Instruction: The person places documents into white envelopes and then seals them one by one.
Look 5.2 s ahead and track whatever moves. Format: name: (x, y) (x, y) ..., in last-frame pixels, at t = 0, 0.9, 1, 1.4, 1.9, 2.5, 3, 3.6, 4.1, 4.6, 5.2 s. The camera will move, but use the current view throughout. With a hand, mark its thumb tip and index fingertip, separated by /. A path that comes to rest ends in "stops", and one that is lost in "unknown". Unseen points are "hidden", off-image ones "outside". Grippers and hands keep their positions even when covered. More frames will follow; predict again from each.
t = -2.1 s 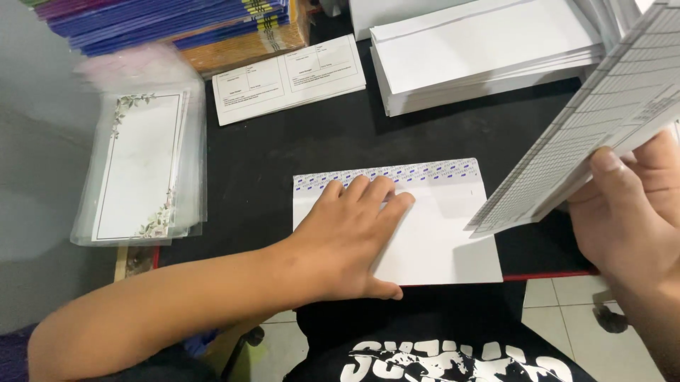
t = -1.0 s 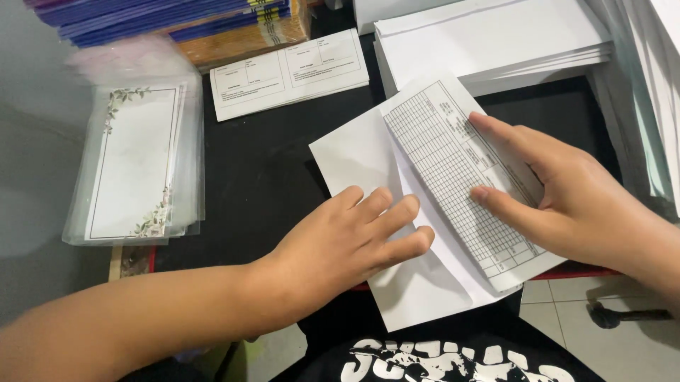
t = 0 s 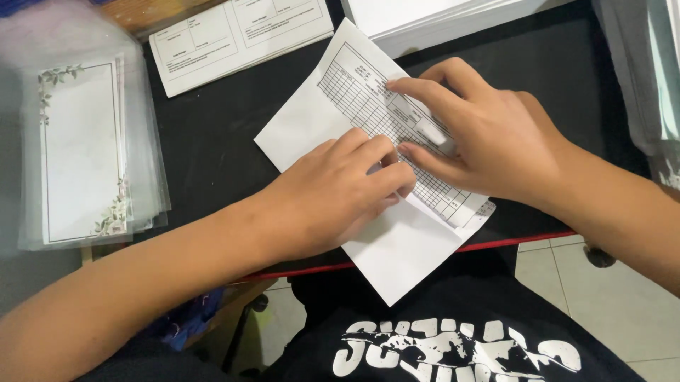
white envelope: (367, 180) (353, 174) (353, 174) (315, 129) (293, 129) (314, 119) (322, 144) (361, 178) outside outside outside
folded printed form: (395, 133) (377, 153) (378, 160) (314, 114) (294, 116) hidden hidden hidden hidden hidden hidden
left hand: (391, 197)/(392, 194) (355, 171)/(375, 174) (355, 167)/(374, 173) (317, 132)/(328, 146) (283, 126)/(313, 138) (289, 121)/(284, 132) (174, 190)/(179, 153) (284, 256)/(212, 129) (243, 78)/outside (437, 6)/outside (429, 25)/outside
right hand: (406, 146)/(398, 85) (420, 183)/(380, 154) (420, 186)/(374, 156) (427, 160)/(412, 96) (402, 132)/(385, 89) (439, 104)/(419, 104) (438, 112)/(435, 55) (433, 114)/(414, 126) (452, 152)/(458, 119) (396, 158)/(383, 153) (391, 165)/(377, 155)

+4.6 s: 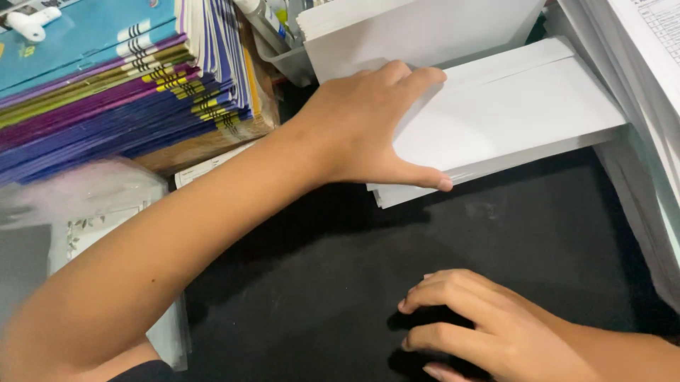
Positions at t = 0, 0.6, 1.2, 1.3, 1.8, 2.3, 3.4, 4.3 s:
left hand: (448, 192)/(439, 78) (440, 191)/(450, 68) (467, 209)/(462, 58) (458, 201)/(473, 71) (393, 122)/(454, 116) (410, 127)/(489, 118) (415, 204)/(444, 65) (414, 203)/(457, 74)
right hand: (424, 366)/(408, 345) (417, 357)/(401, 338) (417, 358)/(401, 338) (415, 359)/(400, 339) (410, 355)/(396, 336) (409, 357)/(392, 337) (415, 358)/(398, 337) (416, 359)/(396, 338)

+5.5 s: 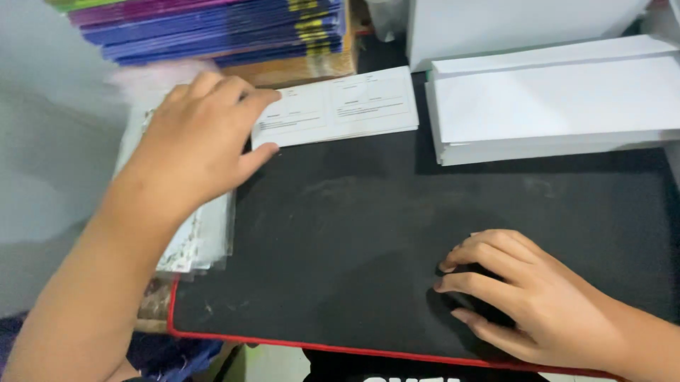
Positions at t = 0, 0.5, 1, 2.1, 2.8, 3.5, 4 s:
floral card in plastic sleeve: (186, 228) (135, 194) (123, 211) (169, 282) (263, 287) (269, 278) (269, 276)
left hand: (269, 150)/(273, 93) (169, 253)/(146, 209) (155, 276)/(131, 245) (210, 358)/(206, 340) (281, 309)/(270, 302) (249, 278)/(219, 286) (241, 270)/(239, 264)
right hand: (456, 314)/(435, 288) (452, 289)/(445, 271) (519, 265)/(495, 251) (454, 294)/(444, 278) (462, 332)/(457, 302) (449, 323)/(442, 297) (446, 317)/(439, 299)

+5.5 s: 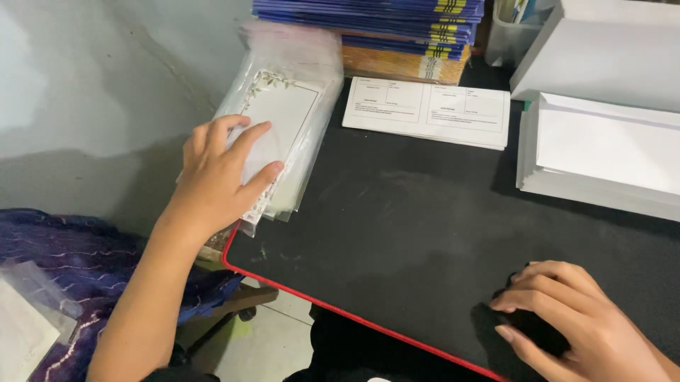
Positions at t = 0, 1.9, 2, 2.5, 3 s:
white envelope: hidden outside outside (487, 270) (485, 290)
left hand: (276, 167)/(268, 127) outside (636, 176)/(574, 199) (437, 244)/(454, 223) (431, 204)/(440, 222)
right hand: (499, 334)/(494, 308) (537, 354)/(531, 338) outside/(538, 366) (555, 339)/(557, 343) (570, 311)/(566, 318)

